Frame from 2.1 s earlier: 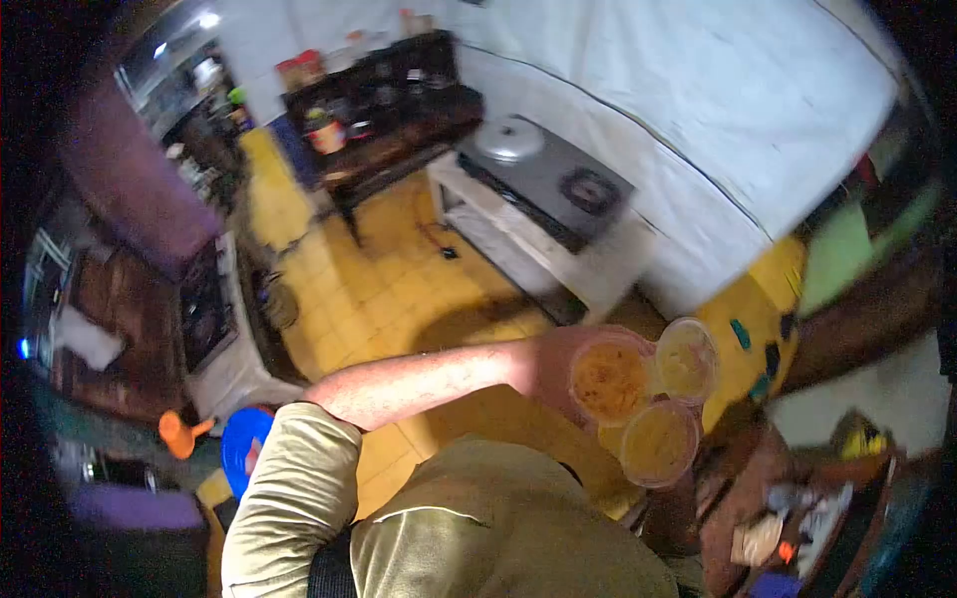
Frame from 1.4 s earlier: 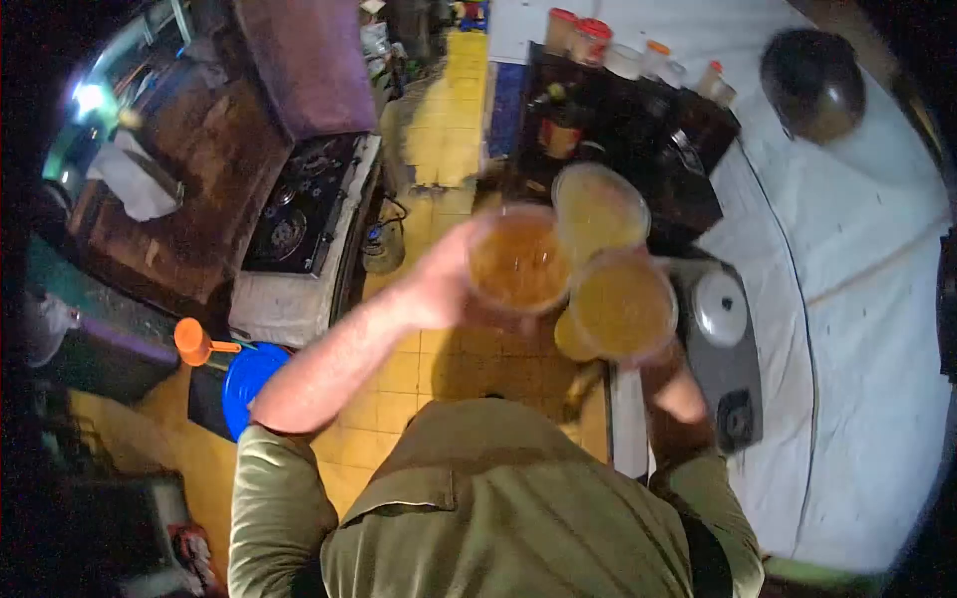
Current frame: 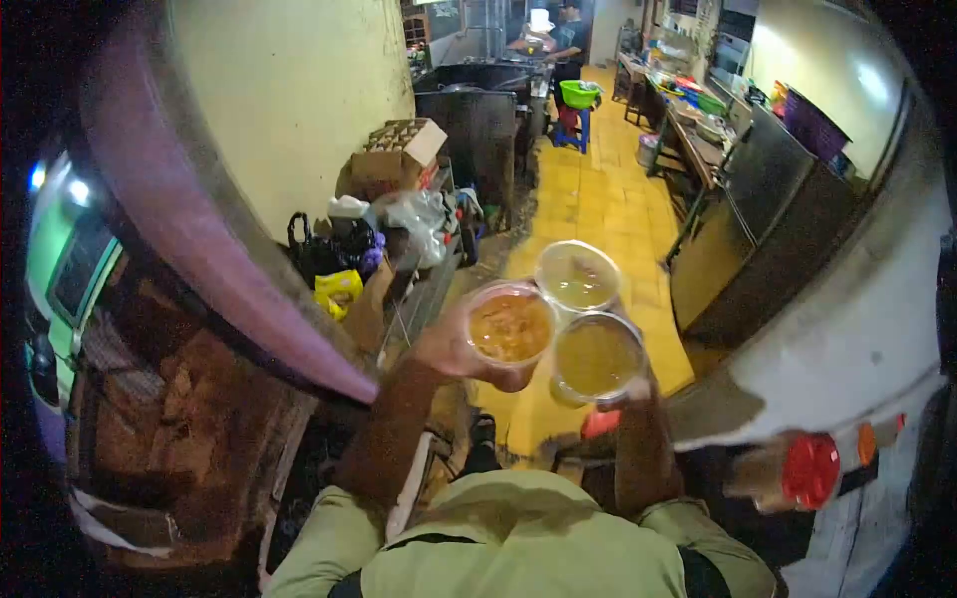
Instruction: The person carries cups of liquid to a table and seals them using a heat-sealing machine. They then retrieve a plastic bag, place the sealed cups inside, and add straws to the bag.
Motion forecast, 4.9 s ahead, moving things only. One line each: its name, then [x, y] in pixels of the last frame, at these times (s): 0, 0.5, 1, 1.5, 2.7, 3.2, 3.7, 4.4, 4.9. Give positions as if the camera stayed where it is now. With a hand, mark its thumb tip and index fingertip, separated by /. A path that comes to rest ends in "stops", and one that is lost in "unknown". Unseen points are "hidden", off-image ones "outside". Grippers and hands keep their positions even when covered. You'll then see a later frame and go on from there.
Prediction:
plastic cup of orange drink: [508, 327] [568, 129] [611, 101] [625, 74] [639, 54] [636, 50] [625, 40] [618, 33] [615, 35]
plastic cup of pale yellow drink: [577, 278] [612, 141] [639, 121] [650, 96] [653, 64] [645, 59] [633, 47] [625, 39] [621, 40]
plastic cup of yellow drink: [595, 357] [614, 163] [642, 128] [648, 96] [652, 62] [647, 57] [635, 46] [626, 38] [620, 38]
left hand: [523, 376]/[528, 287] [570, 141]/[585, 131] [613, 109]/[620, 102] [624, 77]/[634, 76] [640, 55]/[644, 56] [637, 52]/[639, 51] [626, 41]/[628, 40] [619, 35]/[620, 34] [614, 35]/[618, 36]
right hand: [603, 394]/[585, 290] [613, 165]/[617, 146] [639, 124]/[640, 122] [644, 93]/[645, 96] [649, 61]/[650, 63] [646, 56]/[646, 57] [632, 46]/[631, 47] [624, 38]/[624, 38] [619, 38]/[620, 37]

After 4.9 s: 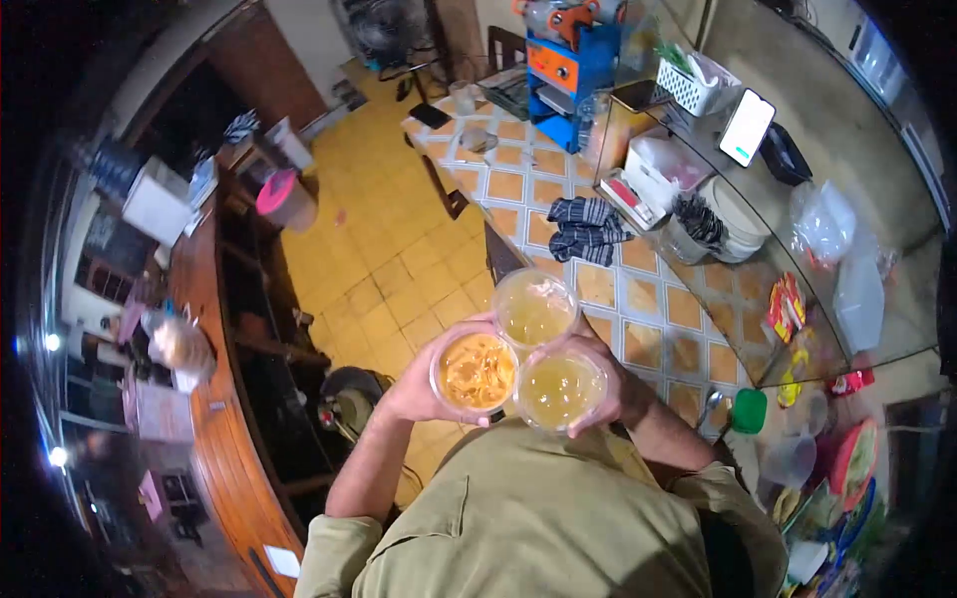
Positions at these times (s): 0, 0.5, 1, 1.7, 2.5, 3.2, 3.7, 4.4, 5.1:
plastic cup of orange drink: [476, 371] [467, 186] [512, 154] [550, 172] [550, 185] stops
plastic cup of pale yellow drink: [535, 309] [512, 174] [547, 156] [590, 207] [586, 183] [587, 197] stops
plastic cup of yellow drink: [561, 390] [505, 208] [525, 170] [559, 223] [561, 194] [561, 208] [558, 189] [545, 169] [531, 72]
sliding metal cup tray of the sealer: [555, 102] [555, 102] [555, 102] [555, 102] [555, 102] [555, 102] [555, 107] [531, 110] [515, 110]
left hand: [489, 421]/[495, 324] [458, 207]/[487, 179] [499, 163]/[530, 152] [533, 178]/[570, 172] [537, 195]/[562, 178] [503, 120]/[507, 118] [554, 101]/[558, 105] [512, 121]/[514, 126] [474, 120]/[480, 128]
right hand: [567, 439]/[539, 354] [502, 236]/[503, 185] [523, 172]/[533, 160] [561, 218]/[583, 217] [576, 192]/[578, 189] [559, 223]/[585, 207] [547, 195]/[582, 180] [539, 172]/[571, 158] [516, 80]/[548, 68]

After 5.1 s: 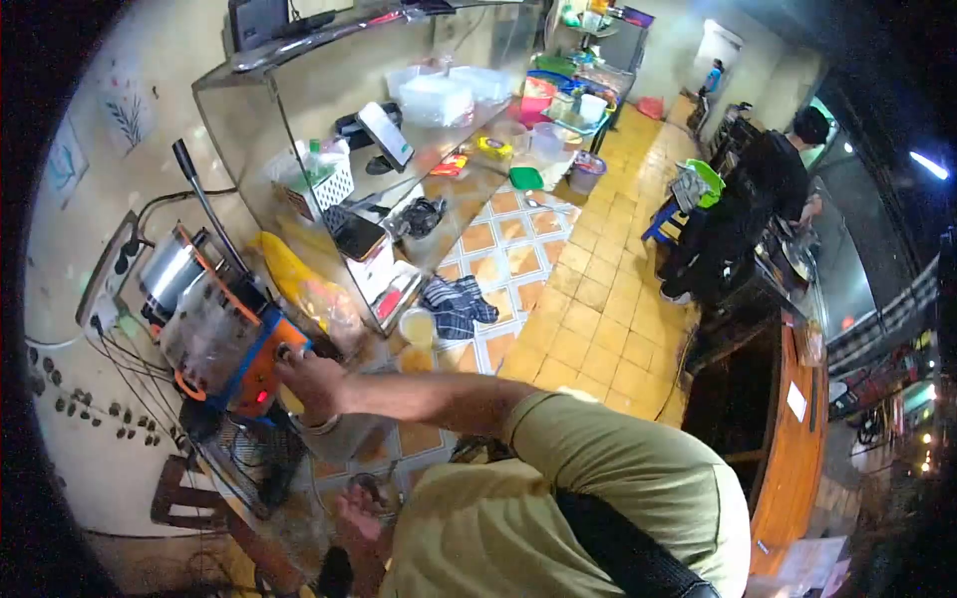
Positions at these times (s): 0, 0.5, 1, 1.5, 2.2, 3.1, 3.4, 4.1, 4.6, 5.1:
plastic cup of yellow drink: [292, 392] [279, 405] [302, 419] [309, 411] hidden hidden hidden hidden hidden hidden
sliding metal cup tray of the sealer: [332, 429] [332, 429] [332, 429] [332, 429] [307, 395] [299, 393] stops
left hand: [336, 499]/[349, 485] [377, 518]/[369, 508] [383, 532]/[383, 523] [362, 539]/[369, 528] [391, 570]/[395, 556] [333, 570]/[327, 558] unknown
right hand: [308, 414]/[282, 366] [290, 420]/[271, 382] [307, 429]/[286, 394] [350, 416]/[341, 388] [322, 394]/[322, 399] [300, 327]/[306, 336] unknown

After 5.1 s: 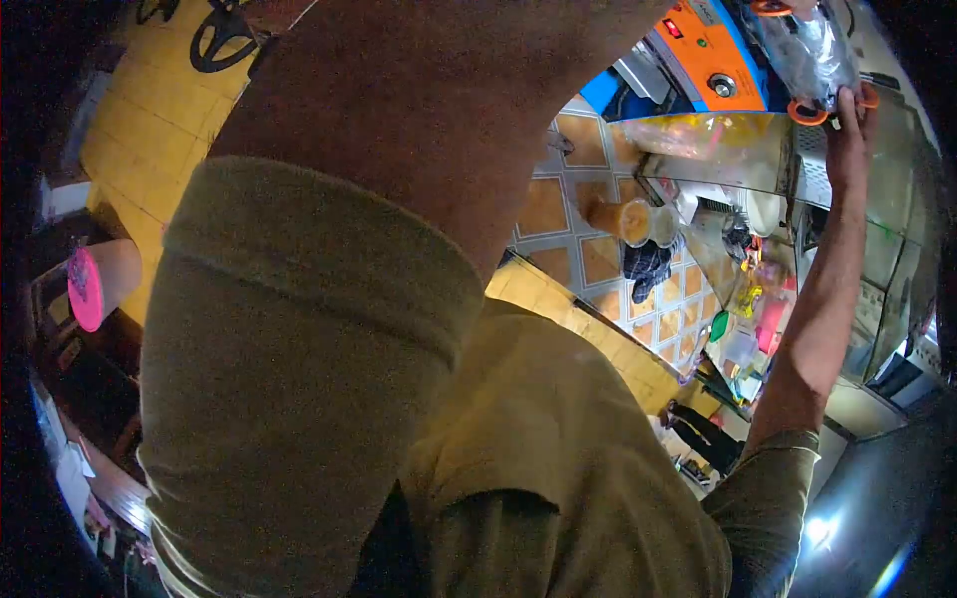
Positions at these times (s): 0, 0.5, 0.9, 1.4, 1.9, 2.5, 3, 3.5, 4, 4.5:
film take-up roller with orange ends: [810, 54] [811, 53] [814, 54] [812, 56] [821, 68] [827, 64] [809, 57] [785, 32] [770, 20] [809, 50]
metal sealer lever with black grip: hidden hidden hidden hidden hidden hidden [889, 92] [896, 187] [841, 178] [848, 200]
right hand: [844, 86]/[852, 80] [831, 88]/[851, 85] [824, 86]/[849, 88] [805, 84]/[846, 88] [803, 85]/[839, 90] [734, 134]/[728, 135] unknown

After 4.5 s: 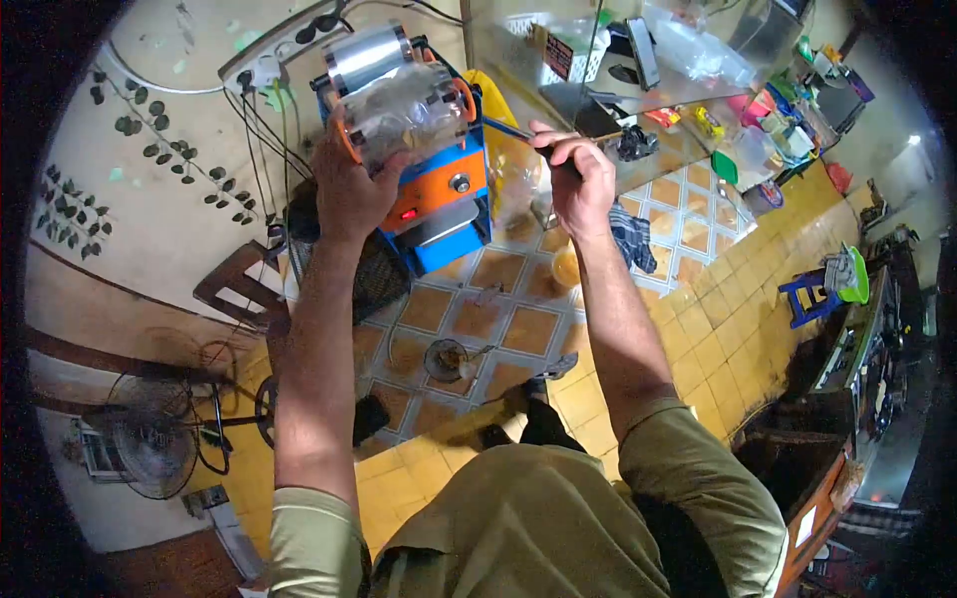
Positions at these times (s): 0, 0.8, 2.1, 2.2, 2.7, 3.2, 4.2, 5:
plastic cup of yellow drink: hidden hidden hidden hidden hidden [440, 228] [445, 243] [671, 220]
sliding metal cup tray of the sealer: [441, 227] [441, 227] [441, 227] [441, 227] [438, 235] [446, 248] [461, 268] [461, 268]
film take-up roller with orange ends: [401, 117] [391, 125] [380, 135] [382, 136] [410, 118] [405, 114] stops
metal sealer lever with black grip: [531, 139] [567, 124] outside outside [419, 34] stops
left hand: [403, 147]/[341, 101] [392, 158]/[352, 115] [388, 170]/[361, 139] [389, 167]/[365, 139] [400, 153]/[335, 108] [391, 171]/[320, 114] [406, 253]/[436, 244] [319, 262]/[335, 246]
right hand: [582, 143]/[553, 158] [578, 148]/[552, 164] outside outside [461, 231]/[462, 244] [469, 268]/[470, 280] [453, 256]/[459, 205] [667, 216]/[676, 191]

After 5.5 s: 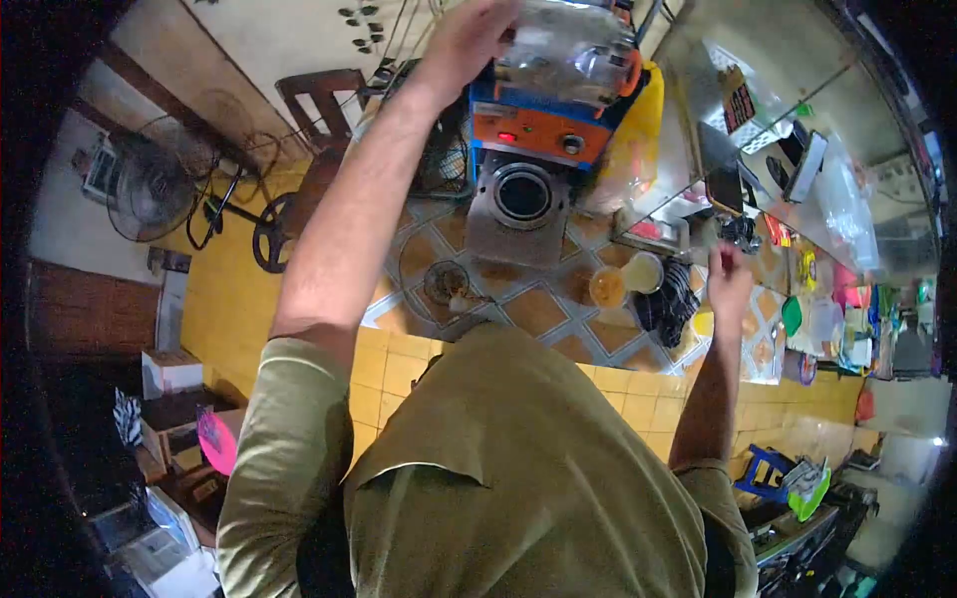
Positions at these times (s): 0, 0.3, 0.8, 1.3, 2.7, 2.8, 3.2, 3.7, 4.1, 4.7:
sliding metal cup tray of the sealer: [519, 209] [519, 209] [519, 209] [519, 209] [519, 209] [519, 209] [519, 209] [519, 209] [520, 189] [528, 168]
film take-up roller with orange ends: [565, 52] [571, 52] [561, 53] [581, 35] [594, 43] [590, 46] [584, 49] [575, 53] [572, 57] [560, 53]
left hand: outside [518, 5]/outside [488, 32]/[490, 8] [512, 56]/[510, 36] [541, 81]/[527, 1] [512, 88]/[510, 7] [500, 87]/[492, 8] [521, 66]/outside [497, 75]/outside [509, 83]/[506, 13]
right hand: [714, 246]/[719, 244] [644, 16]/[650, 10] [597, 26]/[610, 24] [604, 56]/[654, 26] [586, 91]/[637, 45] [576, 97]/[630, 48] [581, 94]/[628, 45] [511, 274]/[504, 276] [526, 218]/[518, 218] [534, 170]/[522, 169]

